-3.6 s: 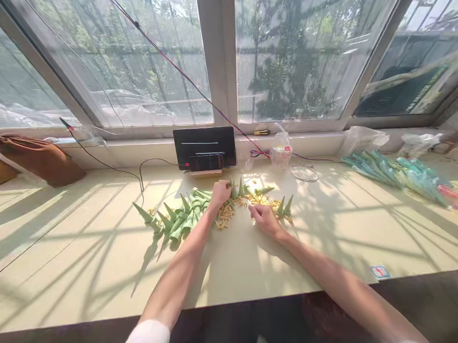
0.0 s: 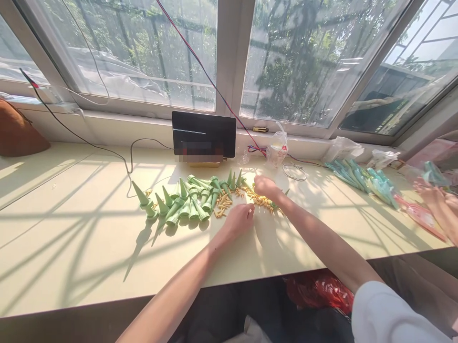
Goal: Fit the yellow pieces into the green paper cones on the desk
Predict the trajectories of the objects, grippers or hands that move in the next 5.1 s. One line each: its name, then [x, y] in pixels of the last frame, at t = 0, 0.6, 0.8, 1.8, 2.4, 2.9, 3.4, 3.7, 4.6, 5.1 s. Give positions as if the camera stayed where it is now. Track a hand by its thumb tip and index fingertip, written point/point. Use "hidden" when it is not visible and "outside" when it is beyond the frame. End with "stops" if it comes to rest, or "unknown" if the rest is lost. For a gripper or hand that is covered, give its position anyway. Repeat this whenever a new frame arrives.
green paper cone: hidden [245, 179] [243, 179] [247, 197] [240, 197] [235, 198] [235, 200] [236, 200] [240, 204] [240, 204]
left hand: [249, 212]/[254, 216] [250, 212]/[253, 217] [250, 212]/[253, 217] [238, 194]/[242, 194] [245, 193]/[245, 197] [234, 184]/[235, 194] [234, 185]/[235, 195] [235, 186]/[235, 197] [240, 187]/[240, 198] [240, 187]/[240, 197]
right hand: [253, 188]/[254, 187] [247, 181]/[248, 183] [246, 183]/[244, 178] [246, 190]/[246, 184] [241, 202]/[241, 193] [240, 202]/[238, 199] [254, 201]/[250, 197] [260, 204]/[255, 201] [250, 196]/[250, 193] [247, 198]/[246, 195]

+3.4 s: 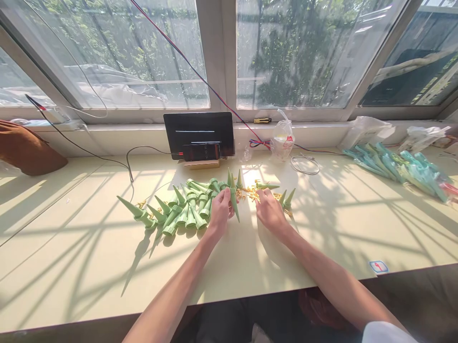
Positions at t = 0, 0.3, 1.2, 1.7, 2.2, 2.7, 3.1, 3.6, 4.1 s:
green paper cone: [234, 204] [235, 204] [239, 208] [240, 208] [238, 205] [240, 208] stops
left hand: [232, 188]/[234, 198] [232, 189]/[235, 200] [238, 190]/[239, 201] [238, 190]/[240, 200] [237, 190]/[238, 200] [240, 191]/[239, 201] [242, 192]/[240, 200] stops
right hand: [258, 202]/[254, 198] [265, 205]/[260, 201] [251, 198]/[251, 195] [246, 201]/[247, 197] [243, 203]/[241, 196] [248, 198]/[250, 193] stops

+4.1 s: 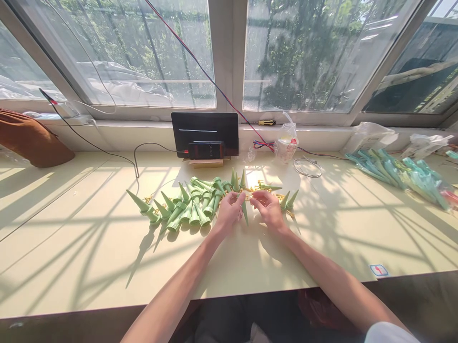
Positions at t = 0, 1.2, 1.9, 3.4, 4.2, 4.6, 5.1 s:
right hand: [250, 198]/[252, 196] [250, 198]/[254, 205] [250, 201]/[247, 197] [248, 200]/[248, 196] [248, 202]/[247, 202] [249, 200]/[250, 211] [247, 203]/[246, 202]

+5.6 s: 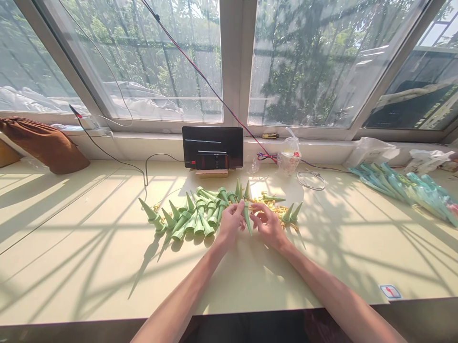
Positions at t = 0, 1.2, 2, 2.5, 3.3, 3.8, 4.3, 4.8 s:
left hand: [246, 201]/[244, 212] [248, 201]/[244, 213] [256, 206]/[254, 210] [250, 202]/[247, 211] [249, 202]/[246, 214] unknown
right hand: [251, 216]/[250, 208] [251, 218]/[251, 215] [256, 210]/[259, 222] [252, 214]/[250, 208] [251, 216]/[250, 215] [252, 216]/[251, 225] [254, 210]/[256, 226] [252, 214]/[251, 210]

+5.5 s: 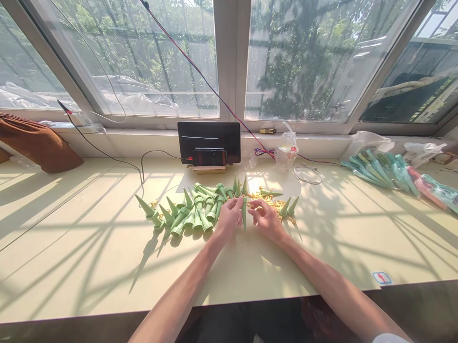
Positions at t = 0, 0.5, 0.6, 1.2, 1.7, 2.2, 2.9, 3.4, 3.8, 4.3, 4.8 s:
left hand: [244, 196]/[244, 205] [250, 199]/[248, 206] [251, 200]/[250, 205] [254, 204]/[255, 203] [252, 200]/[252, 205] [246, 197]/[246, 207] [247, 197]/[245, 210] [247, 198]/[248, 206] [250, 200]/[250, 203] [252, 202]/[252, 199] [250, 199]/[249, 205]
right hand: [250, 210]/[249, 207] [252, 206]/[255, 214] [254, 204]/[258, 216] [258, 201]/[263, 215] [257, 201]/[257, 210] [252, 206]/[252, 207] [253, 209]/[252, 211] [253, 208]/[253, 215] [254, 208]/[253, 217] [255, 204]/[258, 217] [254, 204]/[253, 211]

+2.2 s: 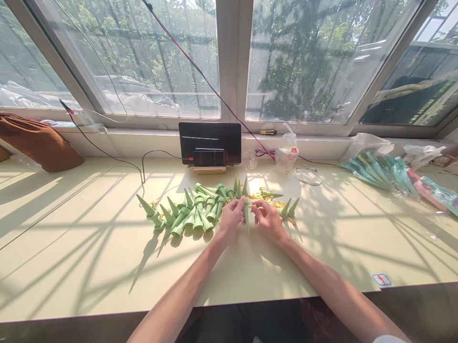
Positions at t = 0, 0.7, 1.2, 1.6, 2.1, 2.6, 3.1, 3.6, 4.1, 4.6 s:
left hand: [247, 197]/[246, 208] [248, 198]/[245, 210] [247, 199]/[249, 206] [250, 201]/[250, 204] [252, 203]/[252, 200] [250, 200]/[249, 206] [245, 196]/[243, 205] [246, 198]/[243, 206] [247, 199]/[243, 207] [249, 202]/[246, 209]
right hand: [252, 207]/[252, 208] [253, 209]/[252, 212] [253, 209]/[253, 216] [254, 209]/[254, 217] [255, 205]/[259, 218] [254, 205]/[254, 212] [252, 208]/[250, 207] [251, 211]/[249, 208] [249, 213]/[251, 213] [249, 213]/[253, 218]

